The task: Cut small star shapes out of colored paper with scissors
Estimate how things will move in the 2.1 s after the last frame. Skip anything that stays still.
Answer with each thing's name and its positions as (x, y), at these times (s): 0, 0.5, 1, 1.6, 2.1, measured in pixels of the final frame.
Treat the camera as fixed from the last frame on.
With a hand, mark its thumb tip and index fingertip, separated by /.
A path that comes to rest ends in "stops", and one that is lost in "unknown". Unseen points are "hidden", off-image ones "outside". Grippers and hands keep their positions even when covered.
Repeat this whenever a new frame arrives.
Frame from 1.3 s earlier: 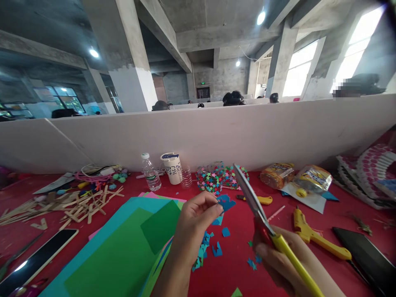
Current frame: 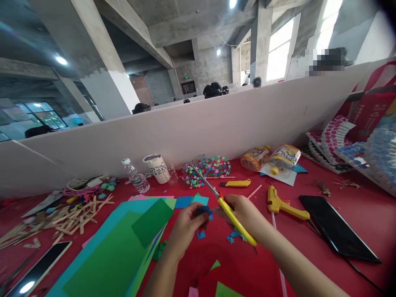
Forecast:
yellow-handled scissors: (220, 200) (232, 189) (231, 193) (230, 192) (220, 203)
small blue paper square: (209, 218) (209, 218) (209, 219) (204, 210) (211, 225)
left hand: (208, 213)/(206, 218) (201, 223)/(203, 220) (208, 220)/(209, 217) (211, 214)/(210, 219) (216, 234)/(214, 234)
right hand: (214, 209)/(218, 212) (220, 197)/(237, 206) (220, 200)/(239, 207) (221, 201)/(239, 207) (215, 217)/(227, 222)

